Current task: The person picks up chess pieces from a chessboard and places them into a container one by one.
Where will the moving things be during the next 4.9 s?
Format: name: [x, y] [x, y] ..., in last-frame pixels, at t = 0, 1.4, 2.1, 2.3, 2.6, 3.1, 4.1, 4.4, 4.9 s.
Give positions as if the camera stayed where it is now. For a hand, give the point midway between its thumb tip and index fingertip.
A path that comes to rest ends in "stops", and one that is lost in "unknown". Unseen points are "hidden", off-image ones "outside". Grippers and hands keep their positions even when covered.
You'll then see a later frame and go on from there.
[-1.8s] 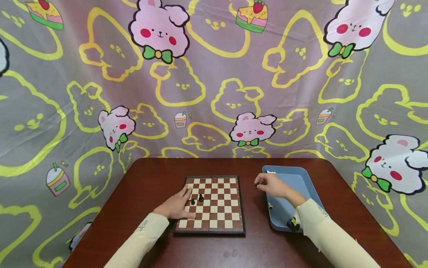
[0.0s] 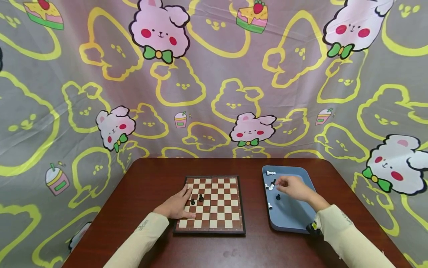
taller black chess piece: [201, 198] [201, 198] [201, 198] [201, 198] [201, 198] [202, 197] [236, 196] [248, 195] [269, 194]
right hand: [277, 187] [225, 192] [203, 194] [200, 195] [198, 196] [199, 200] [234, 196] [248, 195] [269, 194]

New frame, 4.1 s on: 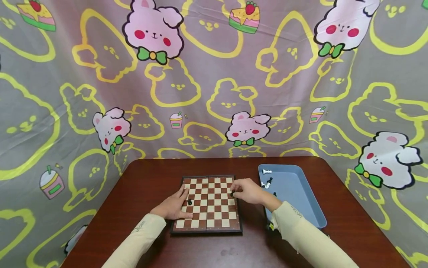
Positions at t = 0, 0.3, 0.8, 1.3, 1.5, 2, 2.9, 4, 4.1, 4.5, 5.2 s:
taller black chess piece: [233, 194] [245, 193] [265, 191] [277, 191] [280, 192] [270, 205] stops
right hand: [231, 194] [245, 193] [265, 191] [277, 191] [280, 191] [279, 189] [239, 191] [195, 200] [193, 200] [189, 201] [187, 200]

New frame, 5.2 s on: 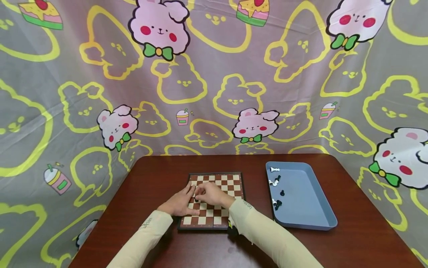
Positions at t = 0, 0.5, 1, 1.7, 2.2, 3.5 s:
small black chess pawn: [196, 199] [196, 198] [203, 194] [235, 184] [253, 182] [287, 191]
right hand: [194, 197] [194, 200] [203, 195] [233, 185] [252, 182] [288, 186]

